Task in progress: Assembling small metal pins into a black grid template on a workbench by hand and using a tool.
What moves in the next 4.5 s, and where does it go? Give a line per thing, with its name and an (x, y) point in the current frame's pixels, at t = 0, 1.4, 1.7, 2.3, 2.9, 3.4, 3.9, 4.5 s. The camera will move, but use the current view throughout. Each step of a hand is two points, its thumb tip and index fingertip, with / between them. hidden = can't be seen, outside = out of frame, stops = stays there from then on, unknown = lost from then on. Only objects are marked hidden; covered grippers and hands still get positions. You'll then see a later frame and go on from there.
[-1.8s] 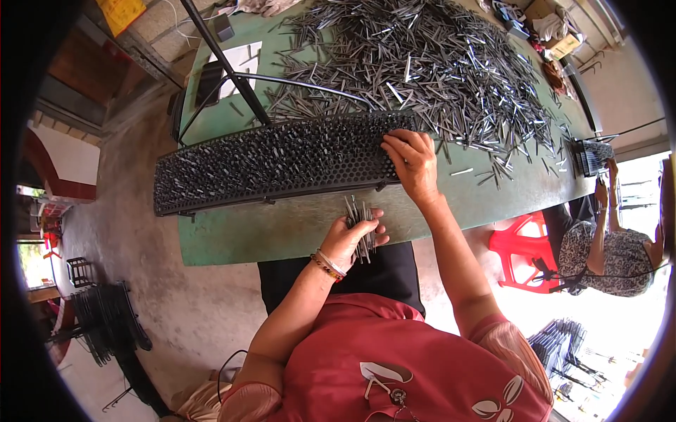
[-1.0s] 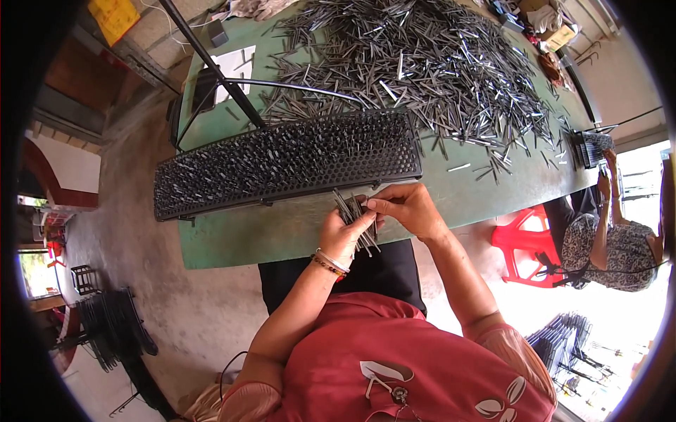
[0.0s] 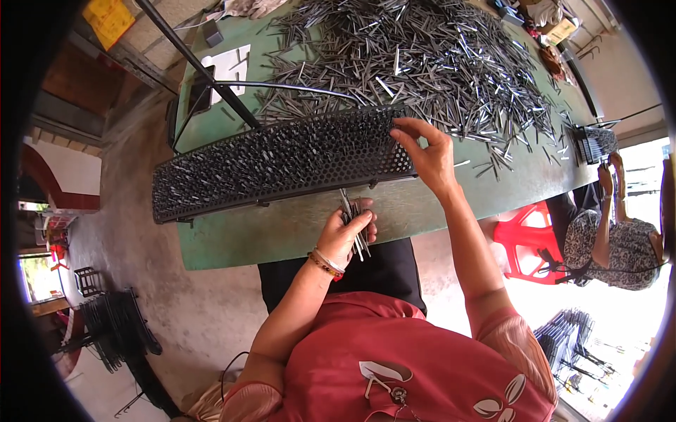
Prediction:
bundle of thin metal pins: (354, 223) (348, 229) (350, 230) (339, 219) (336, 215) (338, 220) stops
left hand: (365, 213)/(368, 203) (362, 232)/(368, 222) (364, 229)/(371, 222) (356, 217)/(359, 211) (353, 209)/(349, 207) (351, 215)/(355, 212) stops
right hand: (396, 136)/(398, 123) (391, 143)/(388, 132) (396, 138)/(395, 127) (355, 206)/(354, 203) (364, 184)/(360, 183) (367, 138)/(362, 131) (359, 146)/(357, 136) (359, 151)/(360, 141)

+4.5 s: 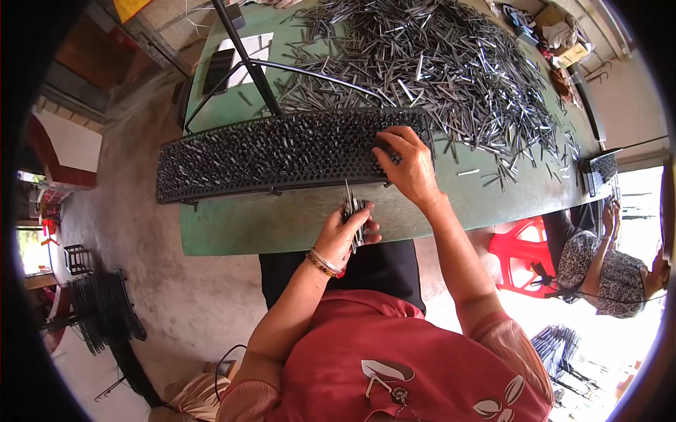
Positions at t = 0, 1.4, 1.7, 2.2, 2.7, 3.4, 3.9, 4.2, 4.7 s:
right hand: (381, 149)/(382, 139) (399, 136)/(400, 128) (396, 142)/(396, 133) (398, 145)/(398, 135) (399, 147)/(400, 139) (369, 175)/(365, 173) (365, 146)/(364, 132) (360, 155)/(360, 146) (369, 165)/(369, 157)

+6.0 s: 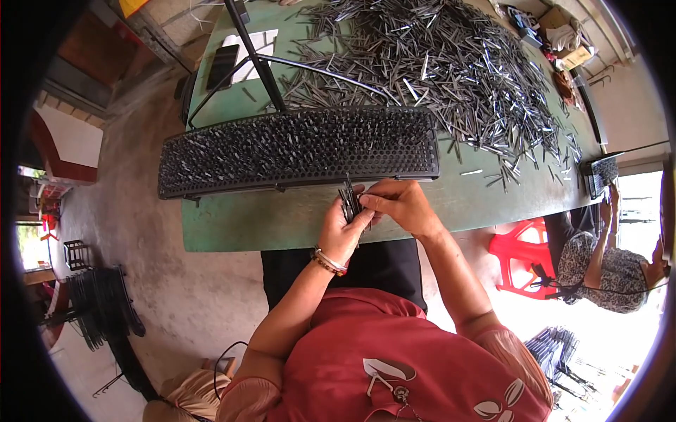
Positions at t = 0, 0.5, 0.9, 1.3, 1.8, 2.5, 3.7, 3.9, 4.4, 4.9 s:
bundle of thin metal pins: (351, 206) (352, 210) (351, 212) (353, 213) (356, 214) (359, 215) (361, 215) (361, 216) (356, 214) (346, 212)
left hand: (368, 208)/(366, 193) (365, 205)/(366, 194) (365, 208)/(369, 197) (366, 209)/(371, 199) (368, 210)/(375, 201) (370, 208)/(379, 203) (371, 213)/(380, 202) (372, 214)/(381, 205) (368, 209)/(379, 205) (357, 201)/(369, 198)
right hand: (366, 199)/(363, 199) (392, 137)/(390, 129) (391, 145)/(390, 135) (385, 149)/(383, 136) (377, 175)/(377, 167) (404, 134)/(406, 133) (398, 146)/(397, 135) (399, 149)/(398, 137) (371, 187)/(372, 179) (375, 158)/(374, 154)

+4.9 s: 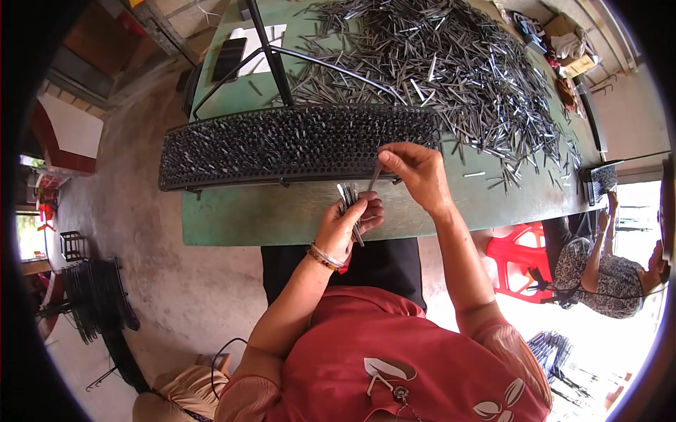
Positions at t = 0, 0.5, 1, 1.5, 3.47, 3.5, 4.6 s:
bundle of thin metal pins: (351, 209) (347, 208) (347, 208) hidden (362, 211) (361, 211) (338, 202)
right hand: (383, 156)/(382, 152) (374, 134)/(376, 126) (371, 138)/(371, 128) (367, 149)/(367, 137) (378, 141)/(380, 133) (378, 141)/(380, 133) (375, 151)/(375, 141)

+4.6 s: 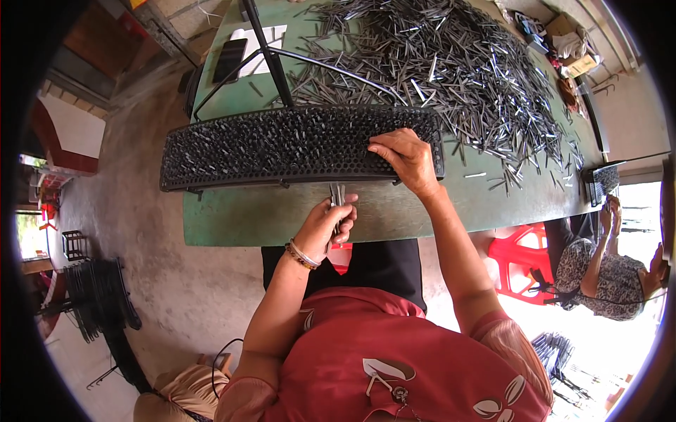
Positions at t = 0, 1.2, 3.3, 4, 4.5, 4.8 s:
bundle of thin metal pins: (338, 203) (352, 204) hidden (357, 206) stops
left hand: (346, 206)/(356, 202) (369, 201)/(377, 198) unknown
right hand: (374, 151)/(375, 141) (405, 145)/(402, 145) (399, 158)/(398, 148) (397, 150)/(397, 143) stops

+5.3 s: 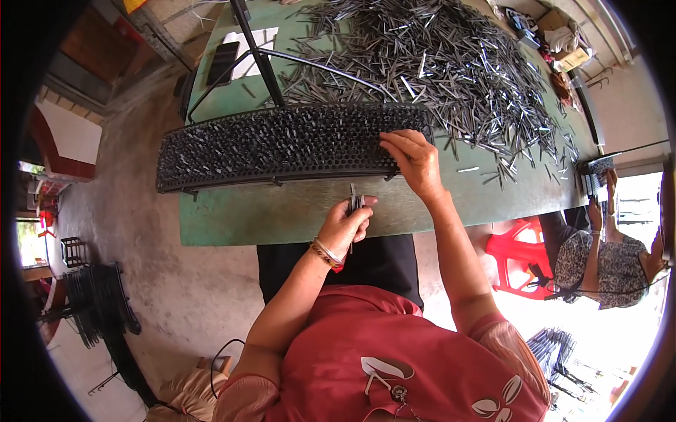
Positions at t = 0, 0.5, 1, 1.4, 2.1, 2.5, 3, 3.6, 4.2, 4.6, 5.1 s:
bundle of thin metal pins: (355, 206) (352, 207) (351, 207) (353, 210) (349, 213) (348, 215) (347, 214) (348, 214) (347, 216) (344, 219) (343, 220)
left hand: (370, 210)/(377, 204) (362, 201)/(372, 194) (362, 201)/(376, 200) (366, 208)/(379, 207) (360, 205)/(374, 208) (358, 205)/(373, 207) stops
right hand: (384, 149)/(383, 138) (394, 145)/(394, 134) (389, 149)/(391, 138) (355, 187)/(355, 186) (353, 141)/(355, 134) (350, 146)/(351, 139) (354, 152)/(356, 140) (356, 153)/(357, 145) (356, 188)/(358, 184) (351, 144)/(354, 139) (342, 152)/(344, 143)

